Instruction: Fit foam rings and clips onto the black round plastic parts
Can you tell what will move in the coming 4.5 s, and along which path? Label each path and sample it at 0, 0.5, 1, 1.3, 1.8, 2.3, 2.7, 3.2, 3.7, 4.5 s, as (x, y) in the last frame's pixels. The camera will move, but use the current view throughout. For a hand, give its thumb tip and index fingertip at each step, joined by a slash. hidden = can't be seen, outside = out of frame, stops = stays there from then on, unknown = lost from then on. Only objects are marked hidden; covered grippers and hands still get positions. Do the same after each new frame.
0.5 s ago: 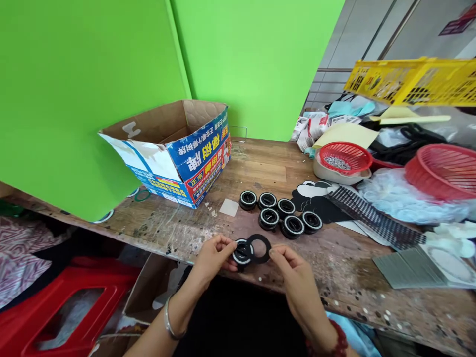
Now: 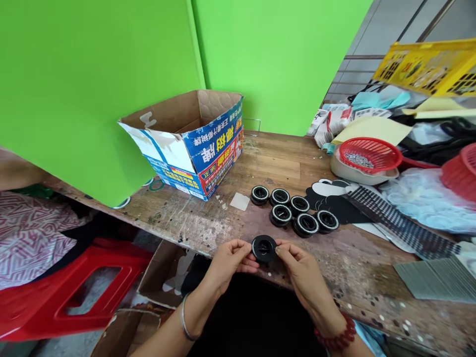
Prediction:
black round plastic part: (263, 249) (262, 250) (262, 250) (262, 252) (240, 233) (213, 212) stops
black foam ring: (265, 249) (263, 248) (262, 247) (262, 248) (241, 230) (212, 209) stops
oblong foam ring backing strip: hidden hidden hidden hidden (357, 210) (342, 208) (370, 203) (273, 217) (251, 238) (247, 235)
left hand: (258, 243)/(252, 252) (256, 242)/(251, 251) (259, 244)/(250, 244) (261, 243)/(260, 240) (241, 226)/(239, 224) (216, 216)/(204, 206) (251, 236)/(240, 231) (275, 242)/(274, 230) (257, 234)/(248, 244) (250, 230)/(240, 233)
right hand: (274, 247)/(275, 256) (273, 247)/(274, 257) (272, 248)/(277, 259) (264, 238)/(269, 245) (293, 236)/(291, 243) (336, 219)/(338, 211) (378, 212)/(371, 208) (276, 252)/(274, 233) (264, 240)/(259, 240) (260, 263)/(261, 281)

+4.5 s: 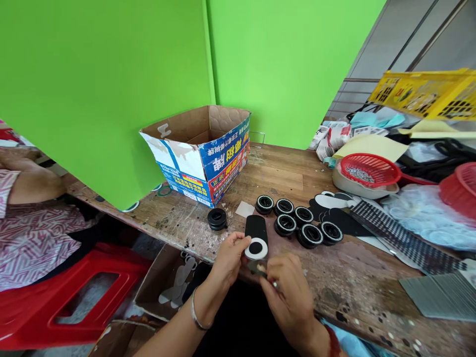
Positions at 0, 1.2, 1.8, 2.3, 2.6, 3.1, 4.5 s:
black foam ring: (257, 268) (258, 276) (242, 271) (253, 282) (260, 283) (276, 290) (284, 343)
black foam ring: hidden hidden (248, 247) (261, 252) (270, 255) (281, 257) (289, 293)
black foam ring: hidden hidden hidden hidden (290, 265) (342, 272) outside
oblong foam ring backing strip: (256, 241) (276, 264) (262, 273) (272, 278) (287, 286) (309, 311) hidden
left hand: (257, 237)/(247, 241) (290, 276)/(285, 250) (273, 267)/(267, 268) (290, 282)/(283, 280) (294, 282)/(290, 269) (315, 294)/(304, 273) (336, 347)/(306, 292)
right hand: (269, 269)/(270, 287) (278, 259)/(276, 271) (274, 258)/(266, 254) (285, 265)/(282, 268) (293, 265)/(289, 276) (349, 277)/(343, 285) outside

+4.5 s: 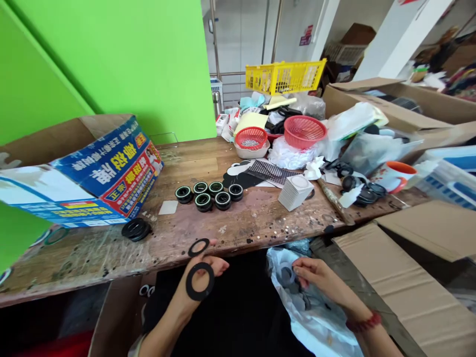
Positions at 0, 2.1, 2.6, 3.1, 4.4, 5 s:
black foam ring: (199, 281) (249, 230) (251, 229) (133, 262) (132, 296) (196, 216)
black foam ring: (199, 247) (246, 200) (249, 197) (162, 203) (120, 255) (190, 197)
black foam ring: (286, 275) hidden hidden hidden (159, 241) (220, 214)
oblong foam ring backing strip: hidden hidden (311, 275) (240, 256) hidden hidden
left hand: (225, 257)/(219, 239) (255, 243)/(264, 216) (262, 241)/(267, 213) (164, 250)/(134, 234) (153, 255)/(143, 233) (200, 208)/(200, 202)

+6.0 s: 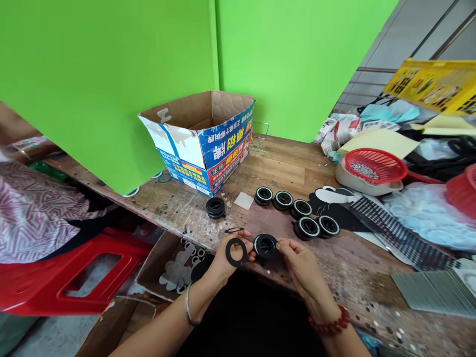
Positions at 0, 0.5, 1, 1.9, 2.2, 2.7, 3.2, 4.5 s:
black round plastic part: (263, 247) (264, 247) (264, 248) (257, 233) (233, 205) stops
black round plastic part: (263, 195) (263, 195) (263, 195) (263, 195) (263, 195) (270, 231) (279, 239) (277, 249)
black foam ring: (236, 252) (236, 250) (237, 249) (237, 241) (218, 256) (227, 269) hidden (248, 251)
black foam ring: (234, 230) (234, 229) (234, 228) (225, 214) (213, 221) (233, 236) (275, 264) (277, 247)
black foam ring: (267, 246) (265, 245) (264, 245) (257, 229) (233, 203) stops
left hand: (259, 243)/(250, 236) (258, 243)/(248, 233) (261, 242)/(249, 232) (254, 226)/(242, 213) (237, 235)/(231, 223) (246, 252)/(248, 250) (266, 256)/(266, 255) (274, 243)/(264, 249)
right hand: (274, 242)/(274, 247) (271, 242)/(271, 244) (272, 241)/(275, 249) (258, 220)/(265, 230) (244, 201)/(245, 203) (273, 238)/(270, 234) (289, 269)/(294, 278) (286, 245)/(283, 248)

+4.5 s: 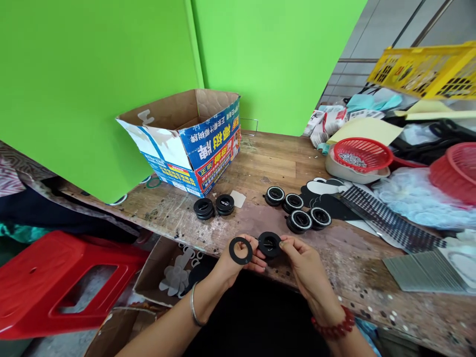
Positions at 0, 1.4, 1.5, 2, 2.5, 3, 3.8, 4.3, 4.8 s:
black round plastic part: (269, 245) (270, 247) (259, 238) (211, 197) stops
black round plastic part: (274, 195) (274, 195) (274, 195) (273, 194) (265, 236) (268, 238) (260, 238) (257, 246) (257, 245)
black foam ring: (240, 250) (250, 239) (237, 235) (193, 206) (234, 244) (245, 255) (278, 251) (267, 253) (260, 244)
black foam ring: (270, 243) (270, 244) (260, 236) (211, 194) stops
left hand: (264, 239)/(257, 246) (273, 231)/(265, 235) (259, 223)/(252, 228) (210, 193)/(202, 191) (255, 228)/(248, 224) (255, 230)/(251, 221) (263, 233)/(268, 233) (253, 240)/(244, 249) (251, 242)/(247, 248)
right hand: (278, 241)/(276, 244) (263, 226)/(274, 238) (268, 224)/(273, 235) (273, 197)/(272, 200) (265, 247)/(263, 249) (259, 261)/(259, 273) (292, 257)/(294, 269) (276, 252)/(275, 258) (269, 244)/(267, 246)

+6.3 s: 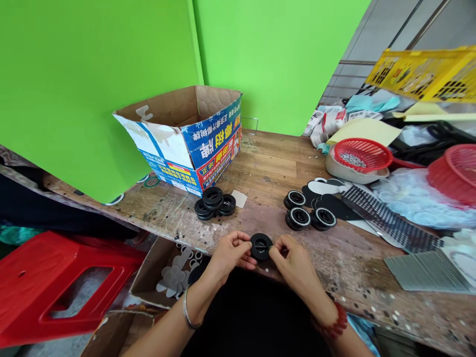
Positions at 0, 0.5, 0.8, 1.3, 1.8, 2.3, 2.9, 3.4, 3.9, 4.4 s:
black round plastic part: (260, 248) (261, 248) (260, 249) (227, 225) stops
black foam ring: (260, 245) (261, 245) (260, 246) (227, 222) stops
oblong foam ring backing strip: hidden hidden hidden (344, 203) (330, 205) (350, 200) (341, 215) (364, 218) (284, 246) (274, 245)
left hand: (258, 242)/(250, 240) (266, 235)/(253, 239) (268, 247)/(255, 241) (234, 227)/(221, 221) (262, 253)/(258, 256) (300, 201)/(296, 191) (306, 211)/(306, 201) (311, 213)/(315, 229) (293, 260)/(286, 246) (276, 242)/(268, 255)
right hand: (272, 247)/(277, 256) (255, 230)/(265, 239) (264, 245)/(266, 244) (287, 238)/(287, 241) (338, 217)/(330, 200) (350, 207)/(340, 211) (342, 223)/(335, 229) (355, 248)/(344, 232) (287, 248)/(283, 242) (278, 256)/(267, 255)

